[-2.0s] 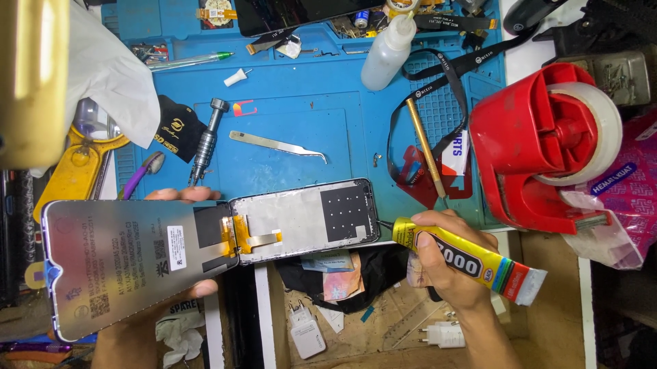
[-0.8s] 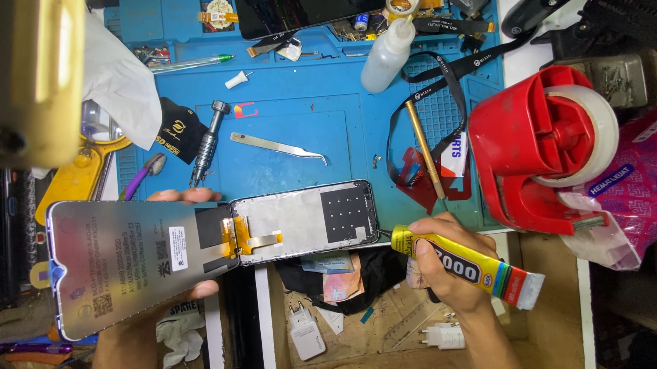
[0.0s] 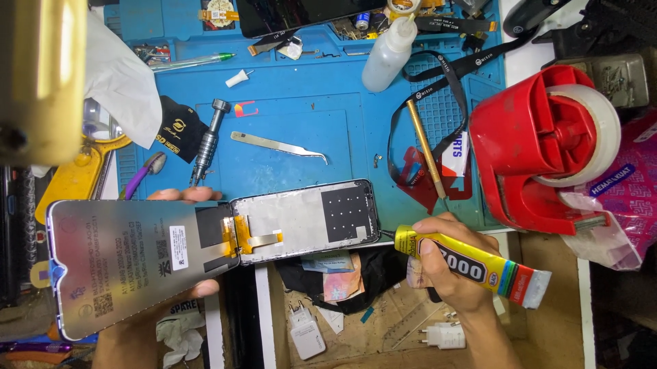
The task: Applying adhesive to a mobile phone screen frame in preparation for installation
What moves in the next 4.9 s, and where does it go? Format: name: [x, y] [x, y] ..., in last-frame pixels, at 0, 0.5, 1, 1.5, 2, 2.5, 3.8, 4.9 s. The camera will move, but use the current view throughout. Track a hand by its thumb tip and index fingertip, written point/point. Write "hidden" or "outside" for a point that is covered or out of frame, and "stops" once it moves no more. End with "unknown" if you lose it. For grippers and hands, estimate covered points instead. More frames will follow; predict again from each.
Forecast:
yellow T-7000 glue tube: [468, 265] [468, 266] [468, 267] [468, 268] [469, 269] [470, 270] outside hidden
phone screen panel: [142, 262] [142, 262] [141, 262] [141, 262] [140, 262] [140, 262] [138, 241] [138, 245]
left hand: [172, 293]/[178, 196] [163, 288]/[175, 197] [172, 294]/[178, 196] [138, 263]/[172, 195] [143, 268]/[173, 193] [165, 286]/[175, 195] [194, 302]/[168, 208] [190, 317]/[164, 210]
right hand: [425, 241]/[419, 227] [425, 241]/[419, 226] [426, 243]/[420, 228] [426, 244]/[419, 231] [425, 246]/[418, 235] [428, 245]/[420, 231] outside unknown

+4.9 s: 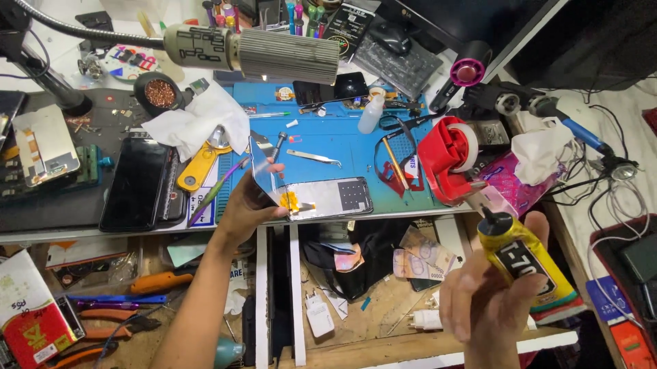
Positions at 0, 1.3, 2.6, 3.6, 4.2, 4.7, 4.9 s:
yellow T-7000 glue tube: [524, 262] [448, 264] [319, 322] [217, 273] [228, 258] [208, 289] [218, 265]
phone screen panel: [265, 172] [267, 173] [313, 175] [329, 176] [331, 171] stops
left hand: [285, 209]/[274, 162] [290, 210]/[280, 163] [315, 216]/[313, 158] [317, 212]/[329, 160] [318, 209]/[329, 157] stops
right hand: [543, 282]/[533, 219] [438, 287]/[415, 258] [328, 322]/[300, 310] [218, 279]/[199, 262] [223, 269]/[228, 245] [212, 297]/[203, 277] [222, 277]/[214, 257]

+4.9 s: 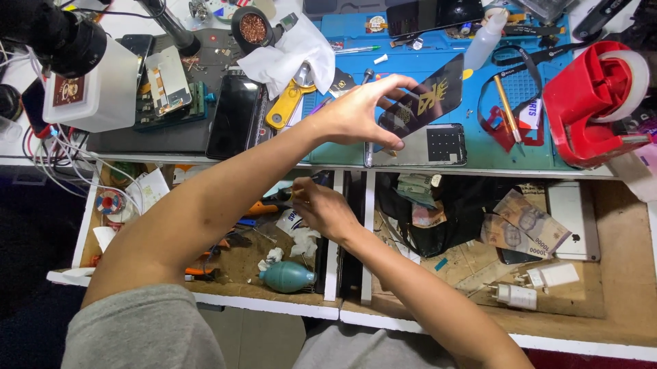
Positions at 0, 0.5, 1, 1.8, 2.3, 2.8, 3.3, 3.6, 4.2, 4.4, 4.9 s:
yellow T-7000 glue tube: [296, 197] [302, 192] [303, 199] [303, 203] [297, 206] [302, 209] stops
phone screen panel: [422, 105] [421, 104] [423, 101] [424, 101] [425, 99] [428, 98] [446, 103] [438, 112] [425, 116] [427, 112] [407, 97]
left hand: [399, 146]/[421, 88] [400, 147]/[421, 88] [400, 145]/[421, 85] [403, 144]/[423, 85] [402, 146]/[421, 84] [406, 145]/[423, 83] [414, 151]/[431, 97] [411, 154]/[425, 100] [408, 156]/[426, 79] [404, 155]/[419, 81] [396, 151]/[407, 87]
right hand: [298, 209]/[292, 190] [303, 199]/[305, 174] [304, 201]/[311, 176] [304, 201]/[311, 177] [298, 205]/[298, 187] [302, 202]/[303, 186] [389, 231]/[383, 221] [452, 142]/[463, 86] [434, 143]/[432, 82] [415, 137]/[426, 61] [568, 19]/outside

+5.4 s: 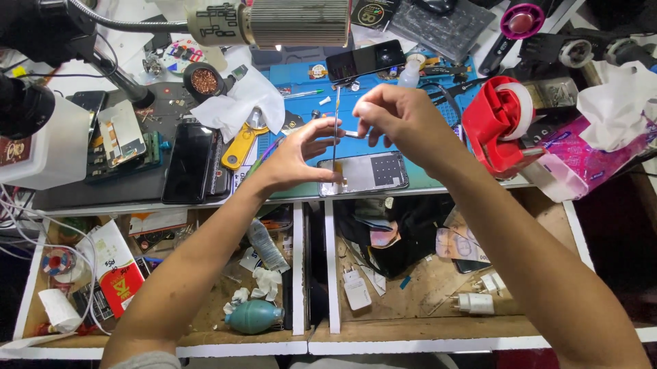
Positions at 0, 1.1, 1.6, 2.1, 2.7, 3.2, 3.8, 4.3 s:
phone screen panel: [337, 131] [341, 135] [342, 129] [344, 129] [340, 128] [341, 129] [358, 123] [351, 144]
left hand: [341, 183]/[341, 121] [344, 181]/[347, 118] [343, 177]/[345, 119] [346, 182]/[347, 119] [345, 179]/[345, 116] [346, 178]/[347, 113] [351, 173]/[352, 119] [354, 178]/[355, 124]
right hand: [360, 108]/[354, 113] [348, 102]/[333, 93] [345, 105]/[349, 82] [349, 105]/[346, 114] [351, 105]/[351, 111] [448, 254]/[440, 251] [391, 219]/[370, 199] [367, 170]/[344, 101]

